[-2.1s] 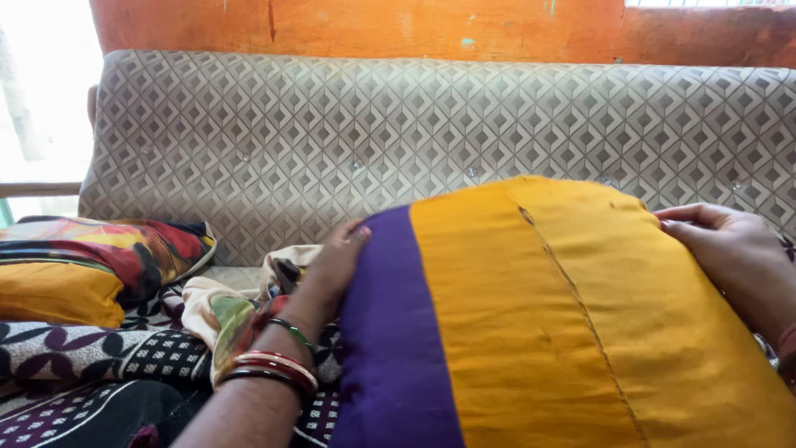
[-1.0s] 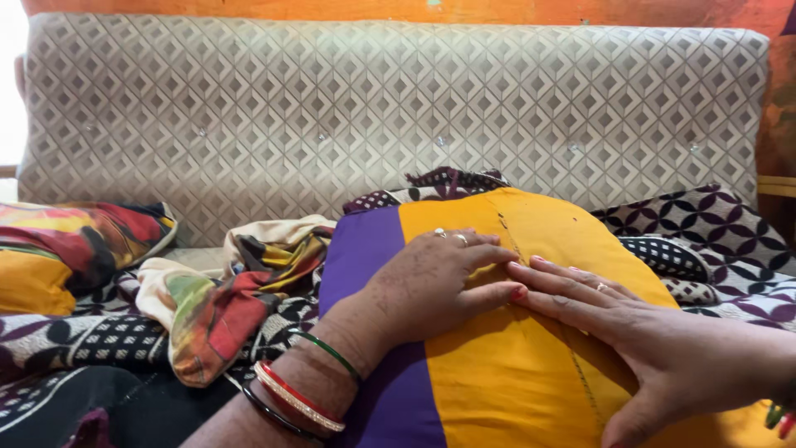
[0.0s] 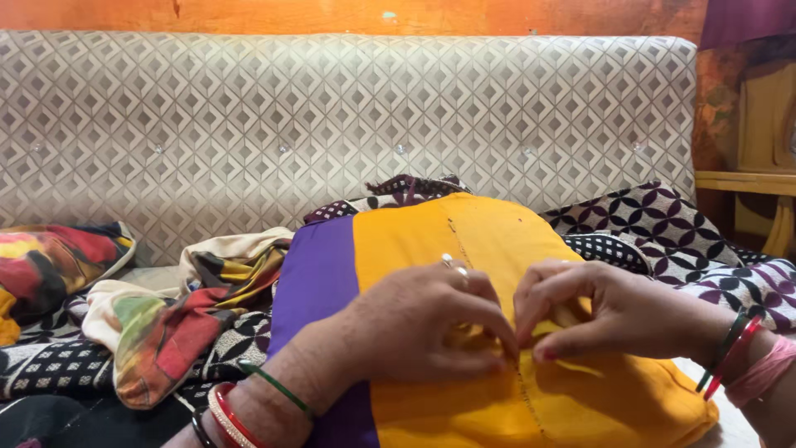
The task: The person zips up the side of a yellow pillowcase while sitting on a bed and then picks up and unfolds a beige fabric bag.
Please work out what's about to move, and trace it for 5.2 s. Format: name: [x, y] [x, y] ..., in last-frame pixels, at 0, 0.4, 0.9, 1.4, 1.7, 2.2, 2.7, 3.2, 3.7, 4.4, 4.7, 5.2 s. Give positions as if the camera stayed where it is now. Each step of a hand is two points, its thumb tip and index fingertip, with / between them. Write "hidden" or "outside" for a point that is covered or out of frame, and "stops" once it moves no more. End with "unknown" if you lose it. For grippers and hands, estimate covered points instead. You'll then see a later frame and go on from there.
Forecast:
left hand: [493, 369]/[501, 357] [503, 388]/[497, 366] [505, 360]/[508, 344] [509, 375]/[495, 353] [507, 374]/[487, 354] [503, 379]/[507, 357] [530, 432]/[526, 408] [528, 403]/[527, 391] [526, 408]/[528, 386] [521, 412]/[530, 402] [522, 403]/[520, 397] [524, 386]/[523, 360]
right hand: [541, 362]/[525, 349] [537, 389]/[517, 360] [532, 360]/[537, 353] [561, 440]/[553, 413] outside/[539, 411] [547, 348]/[554, 355] [555, 373]/[555, 370] [564, 406]/[560, 399] [553, 398]/[553, 397] [557, 394]/[557, 392] [560, 419]/[546, 408] [542, 417]/[543, 405]

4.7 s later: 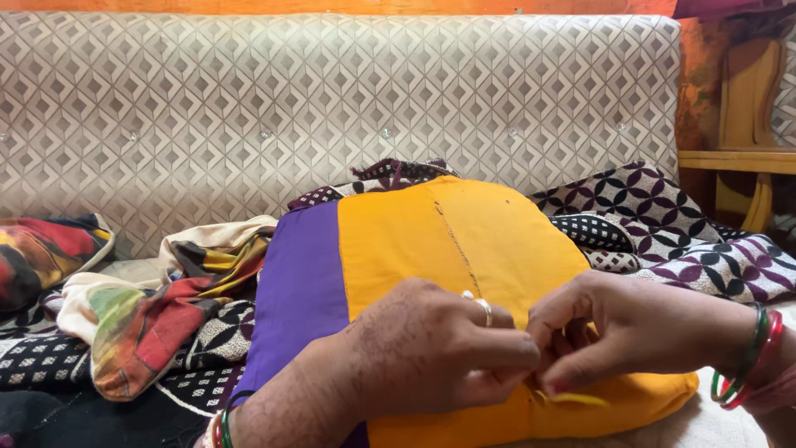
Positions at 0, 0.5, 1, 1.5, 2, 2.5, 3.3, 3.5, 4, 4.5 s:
left hand: [510, 380]/[508, 373] [511, 362]/[509, 337] [522, 408]/[510, 366] [519, 400]/[530, 399] [508, 393]/[520, 375] [506, 384]/[513, 375] [511, 381]/[531, 382] [506, 386]/[519, 384] [386, 251]/[385, 243] [456, 293]/[451, 251]
right hand: [547, 393]/[532, 384] [529, 393]/[529, 382] [548, 370]/[552, 370] [548, 355]/[532, 353] [549, 350]/[525, 348] [545, 353]/[524, 349] [541, 391]/[524, 386] [541, 398]/[517, 384] [529, 357]/[496, 349] [553, 358]/[541, 332]

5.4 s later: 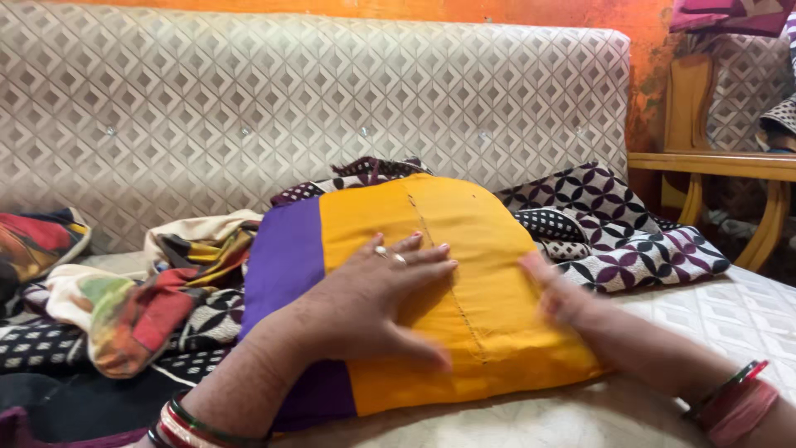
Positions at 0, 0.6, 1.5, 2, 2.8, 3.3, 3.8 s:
yellow and purple covered pillow: [417, 296] [411, 293] [405, 300] [408, 296] [372, 179] [427, 86] [392, 269]
left hand: [440, 353]/[443, 256] [397, 267]/[390, 224] [336, 203]/[330, 198] [266, 240]/[279, 262] [217, 113]/[227, 110] [245, 122]/[244, 82] [262, 219]/[269, 236]
right hand: [543, 290]/[525, 267] [439, 259]/[440, 207] [457, 190]/[462, 190] [496, 235]/[513, 265] [513, 156]/[500, 179] [577, 137]/[561, 114] [500, 210]/[490, 209]

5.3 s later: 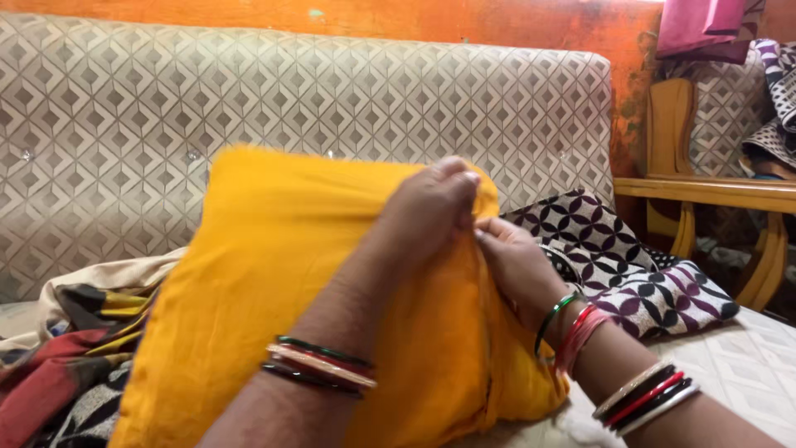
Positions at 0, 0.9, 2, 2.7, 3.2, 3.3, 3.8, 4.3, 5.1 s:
yellow and purple covered pillow: [348, 305] [351, 309] [352, 303] [339, 311] [338, 318] [341, 314] [337, 311] [330, 308] [342, 310]
left hand: [464, 185]/[465, 204] [431, 239]/[428, 201] [434, 249]/[432, 243] [433, 245]/[425, 229] [445, 302]/[465, 285] [440, 312]/[464, 286] [448, 264]/[447, 258] [446, 320]/[463, 291] [451, 282]/[460, 270]
right hand: [472, 231]/[455, 234] [438, 201]/[451, 201] [410, 200]/[401, 192] [445, 292]/[460, 235] [478, 304]/[481, 285] [473, 289]/[474, 283] [468, 314]/[506, 289] [455, 287]/[450, 285] [466, 377]/[507, 364]

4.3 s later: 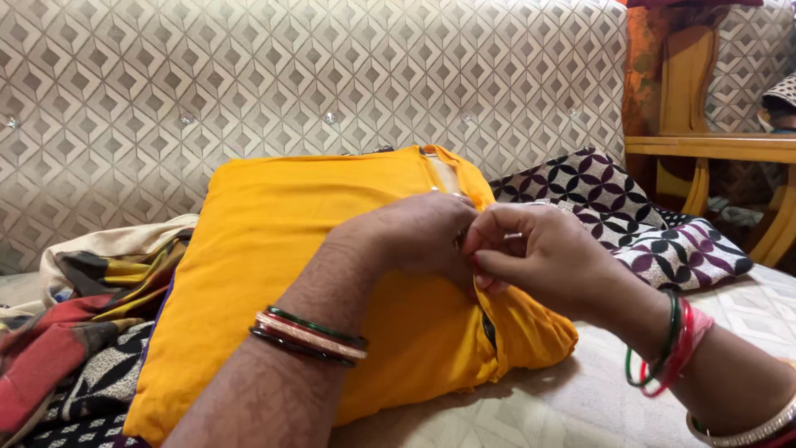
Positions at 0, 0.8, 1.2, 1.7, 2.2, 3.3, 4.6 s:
yellow and purple covered pillow: [346, 286] [359, 288] [355, 286] [352, 287] [351, 289] [354, 290] [363, 285]
left hand: [468, 296]/[485, 265] [473, 256]/[482, 243] [465, 261]/[478, 247] [464, 293]/[487, 264] [498, 352]/[535, 292] [500, 330]/[527, 294] [474, 283]/[501, 264]
right hand: [478, 261]/[472, 259] [493, 354]/[536, 339] [503, 346]/[538, 340] [498, 355]/[533, 341] [518, 355]/[529, 359] [504, 356]/[544, 356] [498, 316]/[517, 316]

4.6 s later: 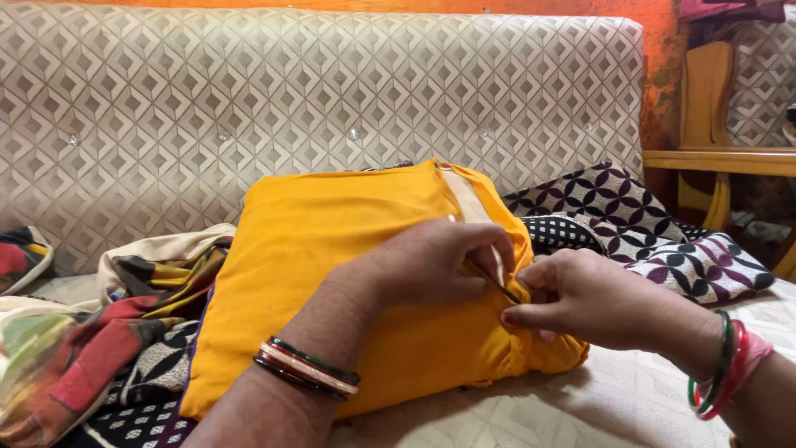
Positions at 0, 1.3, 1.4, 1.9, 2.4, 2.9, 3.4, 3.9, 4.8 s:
left hand: [479, 289]/[504, 270] [445, 247]/[458, 225] [438, 233]/[447, 221] [485, 233]/[485, 228] [476, 198]/[465, 191] [502, 228]/[494, 215] [478, 251]/[496, 189] [491, 251]/[501, 231] [481, 219]/[490, 200]
right hand: [502, 321]/[521, 321] [511, 279]/[486, 253] [508, 273]/[497, 262] [501, 262]/[493, 254] [511, 266]/[514, 260] [520, 224]/[505, 221] [512, 234]/[497, 239] [504, 252]/[490, 246] [511, 248]/[507, 207]

